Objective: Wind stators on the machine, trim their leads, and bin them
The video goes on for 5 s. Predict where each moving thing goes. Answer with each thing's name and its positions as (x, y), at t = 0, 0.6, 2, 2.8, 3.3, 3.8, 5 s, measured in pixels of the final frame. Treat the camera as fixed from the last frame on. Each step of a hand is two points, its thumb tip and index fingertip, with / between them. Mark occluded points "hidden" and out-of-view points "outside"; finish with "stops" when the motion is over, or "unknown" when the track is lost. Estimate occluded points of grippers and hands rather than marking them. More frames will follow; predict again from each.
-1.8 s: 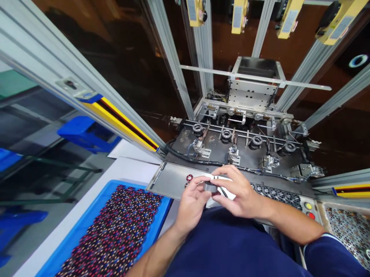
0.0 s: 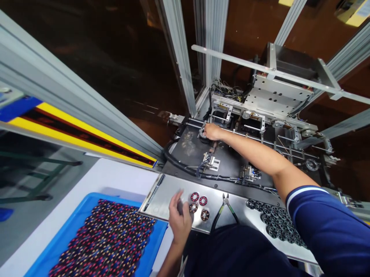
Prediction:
grey unwound stator core: (180, 208) (180, 207) (249, 237) (254, 248) (242, 141) (237, 142) hidden
grey unwound stator core: (250, 204) (250, 204) (250, 204) (250, 204) (250, 204) (247, 203) (250, 225)
left hand: (185, 202)/(177, 193) (185, 201)/(179, 193) (256, 244)/(251, 221) (258, 260)/(253, 234) (245, 217)/(248, 208) (245, 214)/(248, 208) (246, 233)/(239, 211)
right hand: (200, 136)/(201, 131) (211, 144)/(205, 136) (249, 247)/(248, 234) (277, 272)/(264, 271) (245, 148)/(244, 152) (235, 146)/(235, 141) (254, 186)/(245, 165)

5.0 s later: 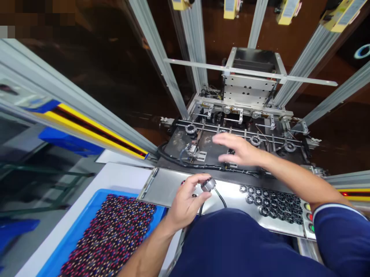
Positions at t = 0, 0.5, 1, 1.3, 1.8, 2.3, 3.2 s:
grey unwound stator core: (209, 185) (226, 199) (243, 196) (254, 140) stops
grey unwound stator core: (250, 199) (250, 199) (250, 199) (250, 199) (241, 200) (241, 201) (229, 192)
left hand: (208, 193)/(204, 179) (228, 206)/(223, 193) (235, 209)/(236, 188) (242, 210)/(249, 204) (239, 209)/(242, 204) (244, 207)/(242, 204) (230, 196)/(221, 188)
right hand: (220, 160)/(211, 144) (237, 211)/(229, 200) (253, 193)/(248, 198) (255, 139)/(255, 143) (250, 142)/(249, 140) (249, 142)/(248, 140) (263, 145)/(252, 143)

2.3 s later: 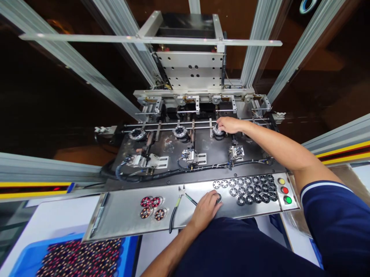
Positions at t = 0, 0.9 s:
grey unwound stator core: (217, 198) (184, 203)
left hand: (221, 203)/(220, 200) (185, 208)/(178, 199)
right hand: (215, 132)/(215, 129) (229, 131)/(218, 132)

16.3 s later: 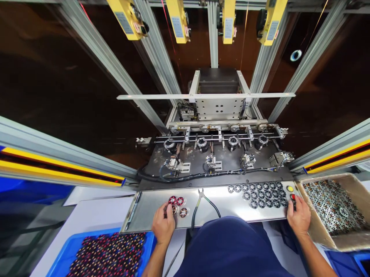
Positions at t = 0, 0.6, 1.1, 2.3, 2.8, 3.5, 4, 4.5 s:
left hand: (169, 207)/(169, 204) (169, 206)/(170, 204) (170, 206)/(170, 203) (126, 214)/(133, 204) (162, 153)/(163, 148) (172, 155)/(172, 144) (169, 152)/(166, 143) (201, 155)/(199, 146)
right hand: (290, 201)/(294, 195) (292, 204)/(295, 195) (293, 202)/(292, 195) (173, 145)/(176, 142) (173, 138)/(177, 137) (178, 144)/(180, 143) (204, 148)/(203, 144) (204, 142)/(207, 140)

